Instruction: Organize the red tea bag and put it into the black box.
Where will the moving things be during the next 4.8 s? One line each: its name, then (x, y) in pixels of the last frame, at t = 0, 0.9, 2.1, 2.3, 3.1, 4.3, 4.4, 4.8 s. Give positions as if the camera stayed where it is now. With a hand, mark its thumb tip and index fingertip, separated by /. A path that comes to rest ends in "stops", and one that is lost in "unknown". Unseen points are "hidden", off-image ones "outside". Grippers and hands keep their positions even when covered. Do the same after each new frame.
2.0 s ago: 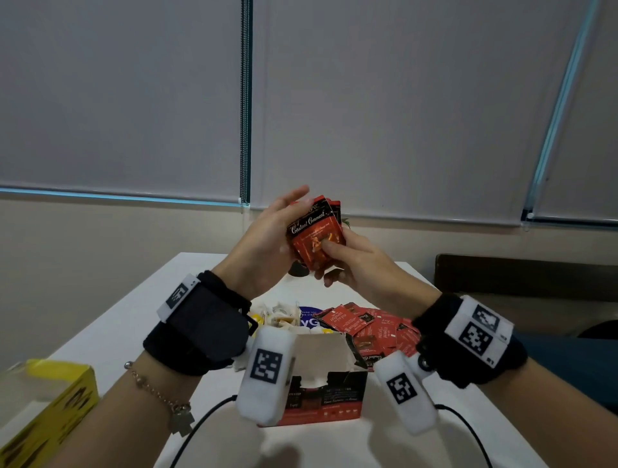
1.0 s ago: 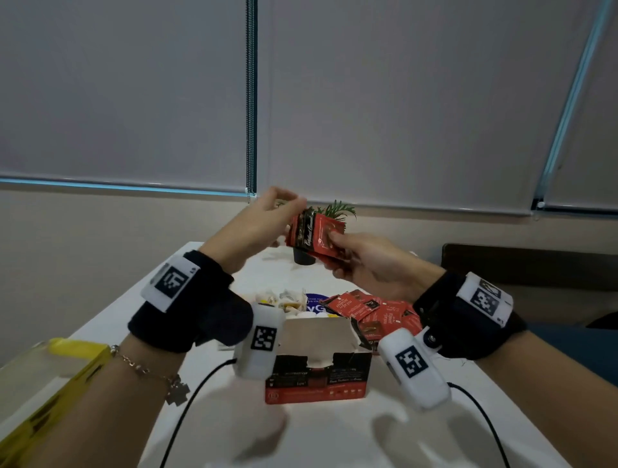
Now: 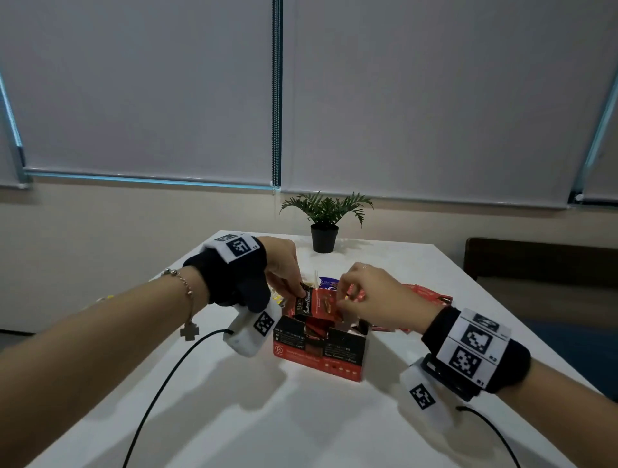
stack of red tea bags: (316, 306) (306, 323) hidden hidden hidden hidden hidden hidden
stack of red tea bags: hidden hidden hidden hidden (389, 309) (343, 202) (349, 201) (350, 194)
left hand: (304, 294)/(298, 288) (303, 276)/(303, 276) (308, 297)/(295, 278) (314, 270)/(295, 261) (341, 229)/(333, 230) (333, 205)/(331, 187) (333, 201)/(334, 180) (328, 189)/(340, 190)
right hand: (334, 303)/(340, 302) (345, 324)/(308, 331) (331, 302)/(308, 309) (374, 268)/(360, 267) (393, 324)/(391, 302) (389, 180)/(385, 169) (381, 187)/(377, 174) (364, 213)/(360, 193)

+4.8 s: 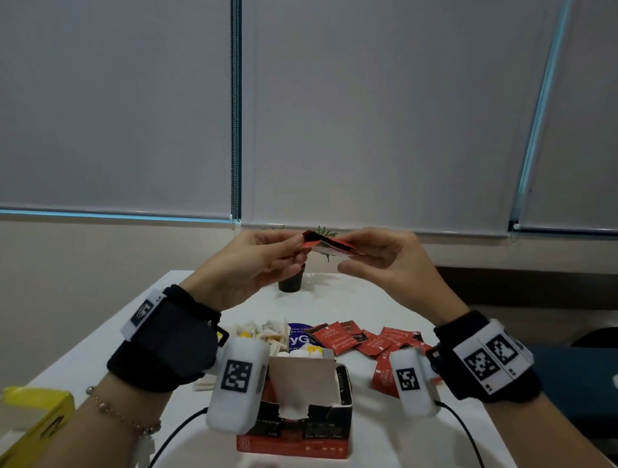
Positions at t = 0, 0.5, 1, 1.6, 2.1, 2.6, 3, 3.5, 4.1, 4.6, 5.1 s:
stack of red tea bags: (326, 244) (328, 251) (325, 269) (322, 274) (317, 307) (303, 372) (292, 385) (291, 390) (287, 390) hidden hidden
stack of red tea bags: hidden hidden hidden hidden hidden hidden hidden hidden hidden (399, 374) (403, 316)
left hand: (302, 239)/(315, 239) (304, 235)/(312, 241) (316, 251)/(311, 257) (309, 261)/(303, 267) (304, 288)/(299, 289) (283, 349)/(286, 345) (274, 365)/(274, 365) (282, 372)/(276, 359) (298, 356)/(288, 334) (324, 301)/(320, 293) (308, 294)/(312, 287)
right hand: (343, 265)/(337, 243) (343, 272)/(337, 242) (337, 267)/(329, 257) (333, 272)/(325, 265) (328, 305)/(322, 300) (324, 320)/(331, 321) (314, 383)/(305, 386) (322, 390)/(288, 408) (308, 375)/(295, 383) (401, 389)/(392, 343) (401, 327)/(399, 308)

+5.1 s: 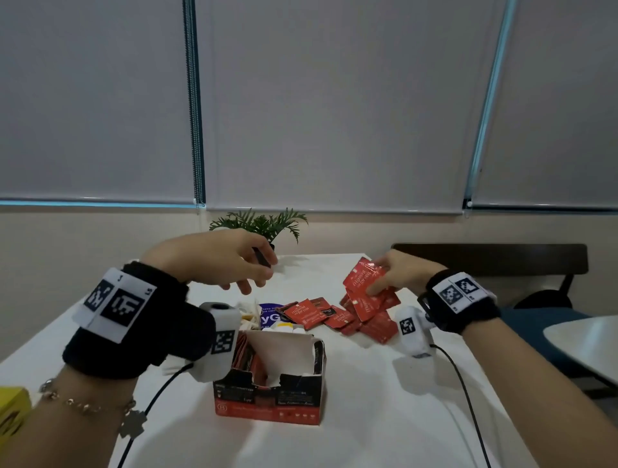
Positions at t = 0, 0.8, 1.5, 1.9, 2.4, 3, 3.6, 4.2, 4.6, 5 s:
stack of red tea bags: (368, 288) (325, 219) (303, 213) (310, 210) (306, 212) (285, 208) (293, 208) (304, 215) (302, 218) (298, 218)
left hand: (275, 269)/(279, 263) (273, 235)/(278, 217) (274, 201)/(301, 211) (283, 214)/(303, 218) (286, 207)/(308, 211) (295, 214)/(308, 217) (287, 202)/(309, 200) (292, 204)/(315, 211) (286, 190)/(317, 215) (294, 192)/(319, 218)
right hand: (366, 298)/(364, 280) (346, 222)/(348, 202) (295, 215)/(297, 229) (303, 212)/(300, 217) (322, 200)/(319, 207) (310, 200)/(285, 224) (314, 204)/(320, 182) (312, 206)/(334, 210) (322, 205)/(327, 209) (319, 206)/(324, 208)

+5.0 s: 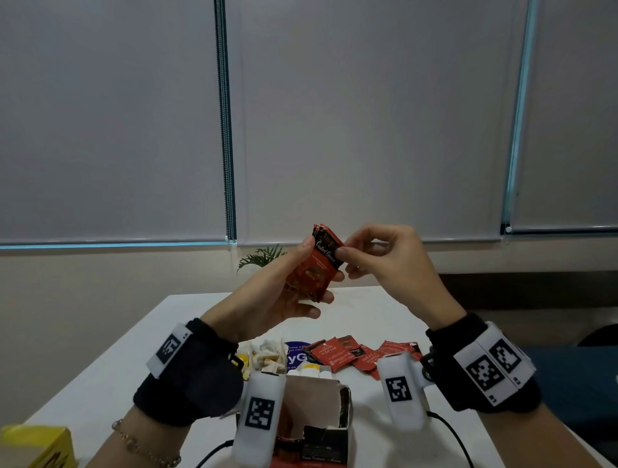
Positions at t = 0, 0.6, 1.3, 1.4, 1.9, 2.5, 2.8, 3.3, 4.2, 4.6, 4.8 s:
black and red tea box: (308, 426) (308, 426) (308, 426) (308, 426) (294, 445) (318, 449) (318, 449) (319, 443) (308, 432) stops
stack of red tea bags: (319, 262) (326, 264) (323, 278) (321, 289) (314, 380) (322, 419) (322, 420) hidden hidden hidden hidden
left hand: (312, 239)/(340, 261) (342, 296)/(332, 227) (341, 306)/(331, 254) (339, 321)/(330, 268) (267, 440)/(297, 368) (304, 466)/(301, 380) (306, 465)/(298, 382) (306, 465)/(298, 382) (312, 328)/(304, 325) (315, 319)/(314, 307) (311, 317)/(313, 303)
right hand: (338, 250)/(344, 251) (337, 262)/(335, 275) (324, 270)/(316, 274) (323, 286)/(315, 288) (311, 368)/(316, 367) (305, 410)/(316, 399) (310, 404)/(317, 419) (302, 429)/(317, 414) (374, 352)/(388, 331) (375, 376)/(380, 355) (386, 365)/(381, 339)

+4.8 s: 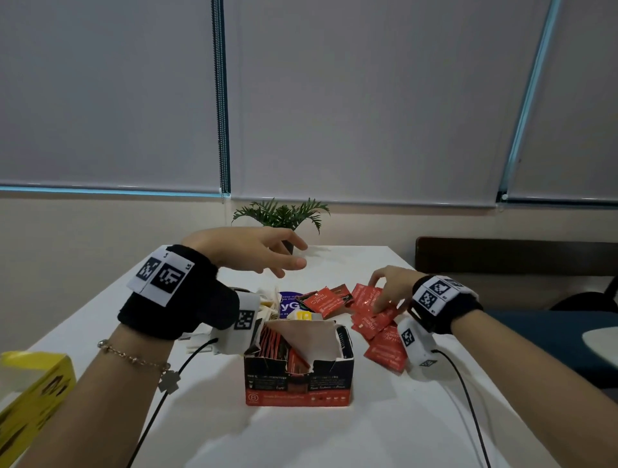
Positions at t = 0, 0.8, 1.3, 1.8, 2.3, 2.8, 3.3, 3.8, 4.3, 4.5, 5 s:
stack of red tea bags: (371, 311) (366, 247) (321, 221) (339, 200) (338, 211) (326, 216) (322, 234) (327, 250) (326, 240) (320, 228) (300, 216)
left hand: (307, 261)/(309, 250) (317, 253)/(315, 247) (309, 232)/(301, 223) (303, 226)/(289, 210) (308, 216)/(316, 215) (304, 225)/(310, 221) (302, 240)/(313, 232) (310, 234)/(318, 239) (307, 225)/(316, 236) (300, 217)/(311, 225) (276, 191)/(289, 197)
right hand: (375, 314)/(372, 291) (373, 245)/(375, 234) (338, 230)/(333, 217) (370, 199)/(370, 190) (354, 209)/(353, 200) (349, 213)/(355, 192) (351, 216)/(330, 200) (337, 238)/(341, 219) (329, 213)/(335, 213) (318, 227)/(318, 206) (297, 216)/(301, 216)

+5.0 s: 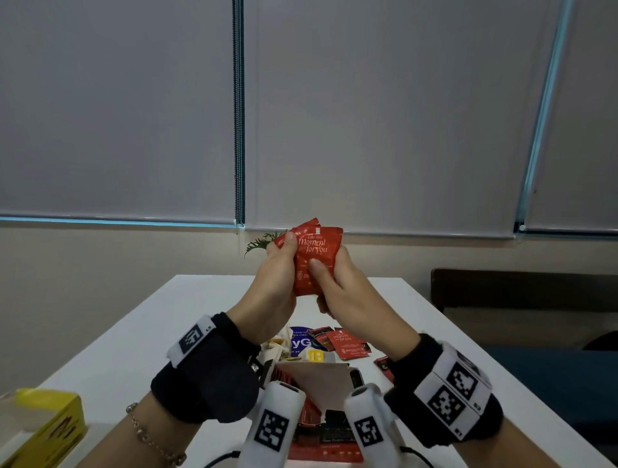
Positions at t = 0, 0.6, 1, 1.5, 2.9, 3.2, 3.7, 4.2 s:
black and red tea box: (321, 413) (321, 413) (321, 413) (321, 413) (321, 413) (321, 413) (312, 419) (320, 428)
stack of red tea bags: (313, 256) (312, 252) (296, 251) (289, 246) (321, 291) (328, 299) (342, 347) (324, 392)
left hand: (290, 231)/(302, 235) (306, 235)/(323, 231) (309, 229)/(332, 229) (304, 225)/(298, 191) (329, 329)/(327, 314) (332, 345)/(324, 329) (283, 399)/(308, 346) (293, 422)/(308, 379)
right hand: (310, 256)/(314, 255) (319, 255)/(317, 256) (307, 254)/(300, 268) (301, 270)/(288, 283) (317, 304)/(314, 295) (315, 315)/(318, 315) (333, 349)/(344, 349) (316, 386)/(334, 388)

